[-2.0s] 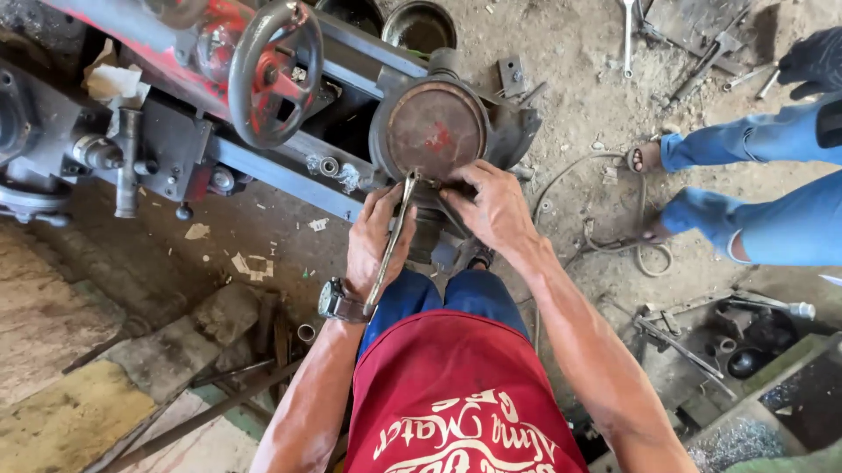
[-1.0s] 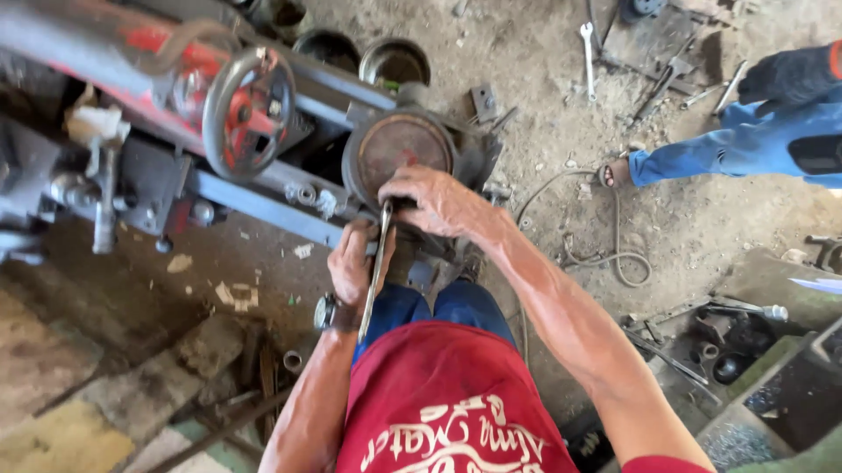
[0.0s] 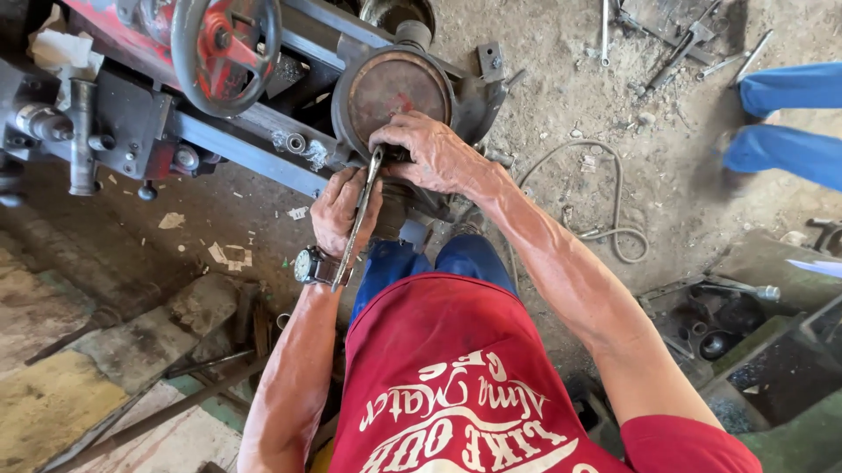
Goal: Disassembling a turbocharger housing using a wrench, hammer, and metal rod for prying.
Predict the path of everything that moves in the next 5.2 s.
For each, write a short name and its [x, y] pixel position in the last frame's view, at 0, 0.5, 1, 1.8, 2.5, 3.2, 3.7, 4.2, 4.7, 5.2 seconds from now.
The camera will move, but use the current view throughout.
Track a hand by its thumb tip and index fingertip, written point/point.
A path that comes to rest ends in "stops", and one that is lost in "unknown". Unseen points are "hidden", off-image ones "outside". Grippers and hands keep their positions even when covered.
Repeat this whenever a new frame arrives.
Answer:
steel adjustable wrench: [358, 217] [364, 139] [345, 139] [352, 217] [358, 216] [410, 70] [343, 216] [352, 217] [347, 218] [358, 220]
left hand: [380, 182]/[370, 173] [387, 129]/[382, 138] [383, 125]/[384, 114] [376, 183]/[365, 185] [385, 181]/[371, 174] [395, 99]/[371, 114] [373, 179]/[357, 186] [377, 180]/[361, 187] [374, 185]/[359, 192] [378, 183]/[367, 187]
right hand: [380, 171]/[371, 144] [392, 156]/[397, 146] [398, 154]/[399, 156] [394, 153]/[394, 147] [393, 152]/[393, 149] stops

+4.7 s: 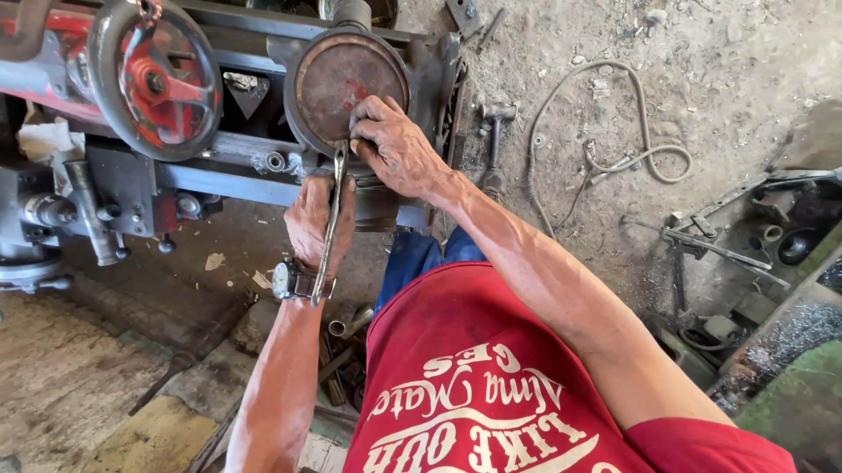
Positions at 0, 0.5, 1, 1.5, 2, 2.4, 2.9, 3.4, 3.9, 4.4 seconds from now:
steel adjustable wrench: [330, 223] [343, 222] [318, 182] [270, 80] [307, 231] [282, 264] [249, 302] [213, 319] [122, 228] [120, 178]
left hand: [347, 183]/[334, 194] [352, 179]/[342, 187] [346, 146]/[335, 158] [319, 116]/[316, 129] [329, 181]/[318, 204] [306, 209]/[306, 229] [272, 250]/[284, 265] [245, 275]/[265, 281] [149, 238]/[149, 249] [147, 203]/[136, 203]

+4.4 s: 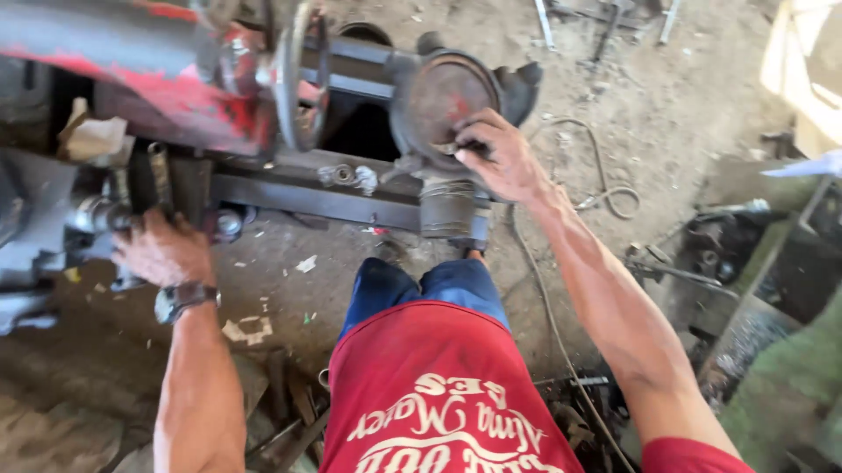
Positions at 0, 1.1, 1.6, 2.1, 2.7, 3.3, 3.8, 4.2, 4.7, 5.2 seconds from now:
steel adjustable wrench: [162, 188] [183, 221] stops
thick metal rod: [122, 210] hidden hidden hidden [533, 78] [522, 1] [536, 48] [558, 126] [594, 143] [557, 133]
right hand: [460, 148]/[458, 145] [458, 158]/[457, 146] [456, 158]/[457, 140] [471, 144]/[476, 104] [541, 95]/[562, 60] [514, 106]/[548, 55] [509, 109]/[544, 62] [507, 107]/[545, 66] [500, 112]/[541, 66] [501, 114]/[542, 66]

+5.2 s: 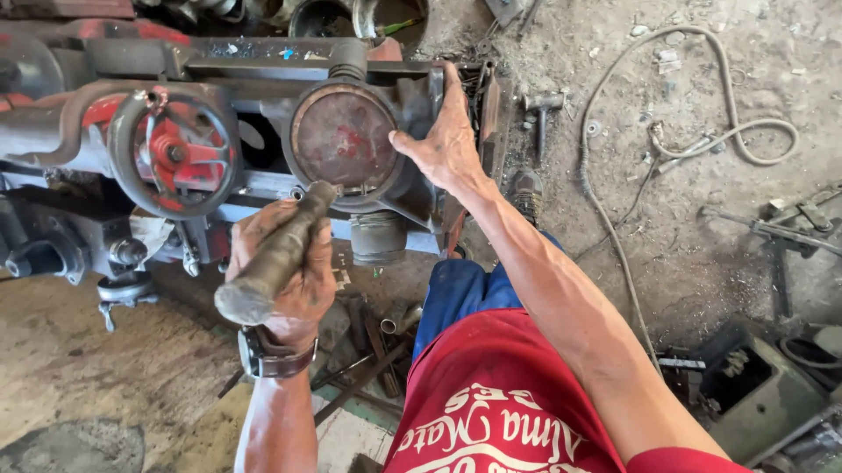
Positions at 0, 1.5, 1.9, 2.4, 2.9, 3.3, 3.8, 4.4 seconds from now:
thick metal rod: [280, 251] [253, 187] [275, 189] [259, 189] [263, 192] [239, 148] [261, 112] [246, 83]
left hand: [326, 223]/[294, 211] [281, 174]/[238, 170] [306, 182]/[267, 168] [298, 174]/[269, 169] [297, 169]/[268, 168] [301, 121]/[252, 116] [290, 104]/[272, 103] [282, 88]/[266, 92]

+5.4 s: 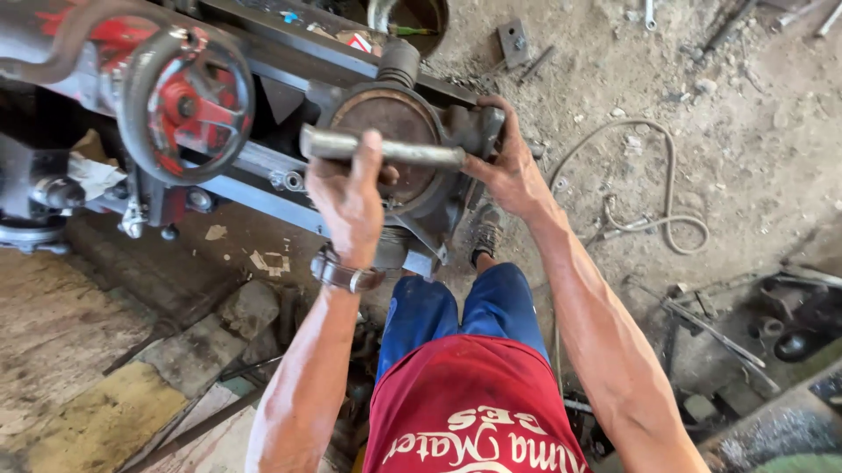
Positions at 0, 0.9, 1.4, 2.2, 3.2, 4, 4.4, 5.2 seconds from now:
thick metal rod: [382, 150] [404, 177] [395, 165] [407, 188] [437, 99] [311, 219] [315, 223] [340, 241]
left hand: [366, 137]/[360, 134] [446, 223]/[438, 225] [435, 221]/[429, 226] [434, 237]/[434, 232] [480, 107]/[451, 115] [364, 187]/[344, 192] [354, 205]/[351, 201] [356, 195]/[349, 206]
right hand: [450, 159]/[481, 102] [447, 163]/[470, 103] [443, 169]/[464, 100] [447, 169]/[468, 104] [456, 171]/[476, 105] [412, 217]/[413, 199] [393, 204]/[394, 199] [355, 210]/[358, 207]

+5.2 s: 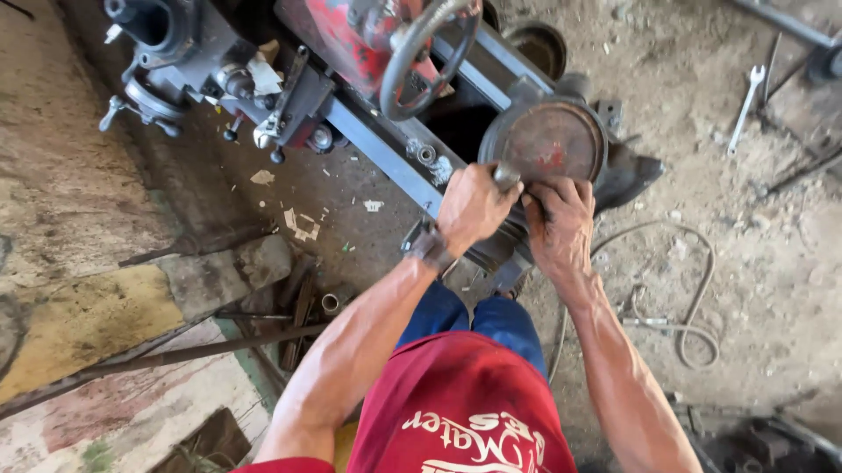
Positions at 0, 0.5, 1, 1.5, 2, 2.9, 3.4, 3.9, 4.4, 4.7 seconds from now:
steel adjustable wrench: [282, 100] [282, 100] [273, 103] [254, 185] [447, 225] [470, 248] [464, 245] [469, 244] [488, 244] [538, 121]
thick metal rod: [480, 217] [438, 239] [534, 211] [559, 187] [552, 175] [551, 175] [554, 175] stops
left hand: [519, 181]/[501, 189] [322, 141]/[291, 139] [269, 145]/[259, 140] [317, 196]/[308, 191] [479, 207]/[473, 213] [492, 228]/[483, 229] [492, 226]/[484, 227] [496, 227]/[487, 228] [516, 222]/[505, 224] [536, 138]/[525, 153]
right hand: [526, 192]/[528, 191] [420, 250]/[436, 245] [512, 227]/[525, 229] [530, 199]/[538, 199] [527, 200]/[537, 198] [525, 201]/[537, 197] [524, 201]/[539, 197] [525, 200]/[539, 200] [528, 202]/[539, 201] [531, 201]/[546, 195]

